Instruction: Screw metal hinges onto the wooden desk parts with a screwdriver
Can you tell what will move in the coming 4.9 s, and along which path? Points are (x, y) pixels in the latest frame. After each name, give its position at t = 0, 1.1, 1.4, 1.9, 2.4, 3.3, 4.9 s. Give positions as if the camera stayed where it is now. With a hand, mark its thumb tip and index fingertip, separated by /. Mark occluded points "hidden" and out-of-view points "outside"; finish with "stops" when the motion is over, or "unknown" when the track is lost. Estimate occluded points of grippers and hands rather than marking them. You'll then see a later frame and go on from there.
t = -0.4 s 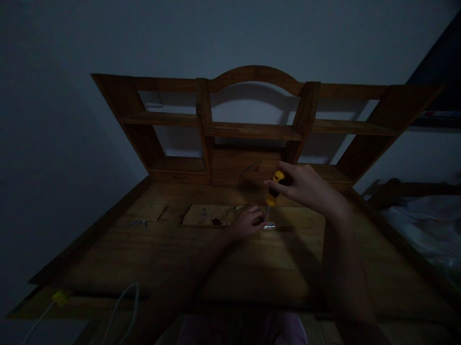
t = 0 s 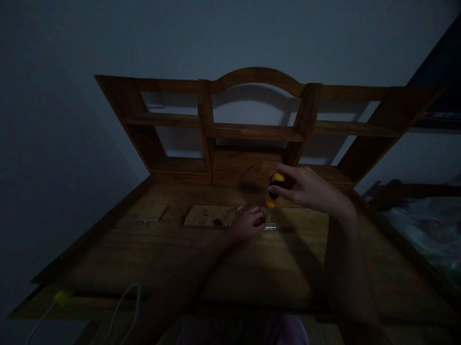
right hand: (272, 188)/(271, 184) (273, 186)/(270, 177) (269, 186)/(269, 178) (273, 189)/(273, 178) (280, 191)/(276, 181) (268, 186)/(278, 183) (280, 195)/(268, 177)

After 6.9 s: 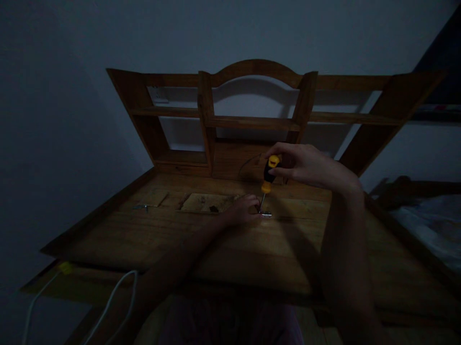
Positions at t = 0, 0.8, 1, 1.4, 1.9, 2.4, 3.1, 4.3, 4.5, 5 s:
right hand: (269, 172)/(267, 161) (267, 173)/(259, 164) (266, 171)/(267, 164) (266, 171)/(268, 166) (262, 171)/(266, 166) (261, 168)/(271, 167) (267, 175)/(265, 165) (256, 169)/(266, 163) (264, 171)/(263, 162) (263, 168)/(264, 163)

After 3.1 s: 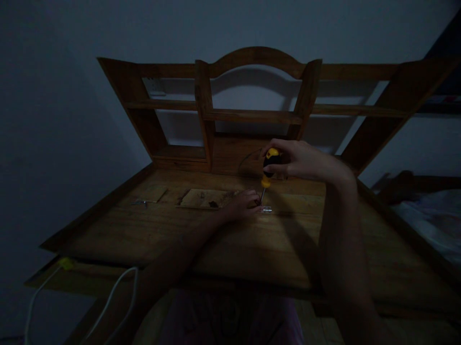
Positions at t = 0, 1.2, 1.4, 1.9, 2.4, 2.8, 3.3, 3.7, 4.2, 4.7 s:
right hand: (268, 170)/(265, 160) (257, 163)/(266, 158) (265, 166)/(263, 157) (264, 163)/(264, 158) (262, 161)/(267, 155) (267, 164)/(266, 154) (267, 165)/(264, 154) (264, 164)/(265, 153) (263, 161)/(271, 156) (270, 166)/(266, 153)

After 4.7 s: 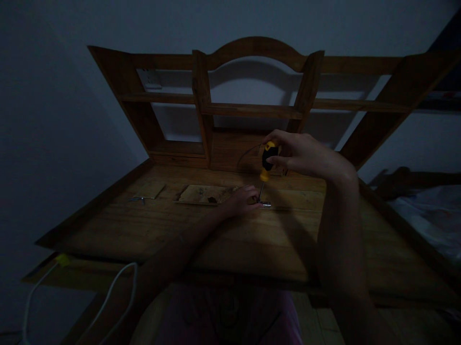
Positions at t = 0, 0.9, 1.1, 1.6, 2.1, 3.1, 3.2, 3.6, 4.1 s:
right hand: (269, 161)/(265, 148) (261, 159)/(269, 148) (263, 163)/(265, 148) (257, 159)/(266, 151) (265, 160)/(263, 149) stops

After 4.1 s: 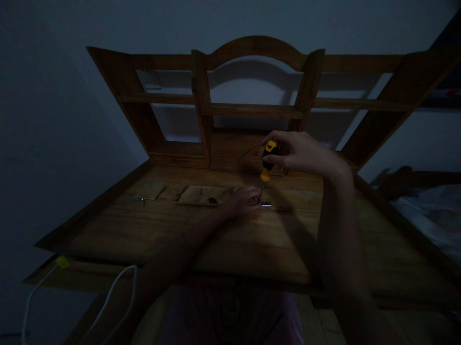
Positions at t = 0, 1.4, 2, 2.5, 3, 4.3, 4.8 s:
right hand: (267, 159)/(265, 150) (260, 150)/(269, 150) (262, 156)/(273, 152) (264, 156)/(269, 151) (265, 157)/(267, 150) (267, 154)/(264, 144) (259, 152)/(260, 144)

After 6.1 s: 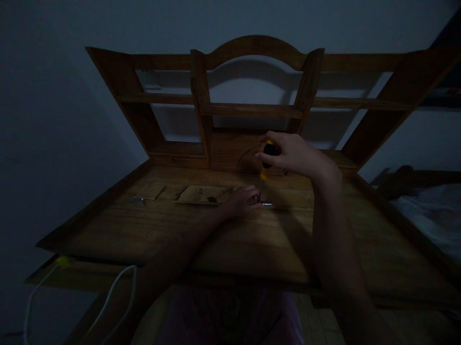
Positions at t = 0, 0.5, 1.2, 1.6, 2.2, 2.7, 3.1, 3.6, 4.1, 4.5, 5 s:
yellow and black screwdriver: (265, 171) (264, 171) (265, 170) (266, 170) (266, 170) (270, 163) (279, 160) (281, 168) (281, 168) (281, 169) (287, 167)
right hand: (260, 155)/(261, 146) (259, 154)/(261, 149) (267, 158)/(260, 143) (268, 158)/(261, 144) (268, 157)/(262, 144) (275, 148)/(268, 133) (283, 142)/(279, 127) (280, 153)/(280, 145) (282, 153)/(283, 145) (282, 152)/(281, 146) (288, 150)/(290, 143)

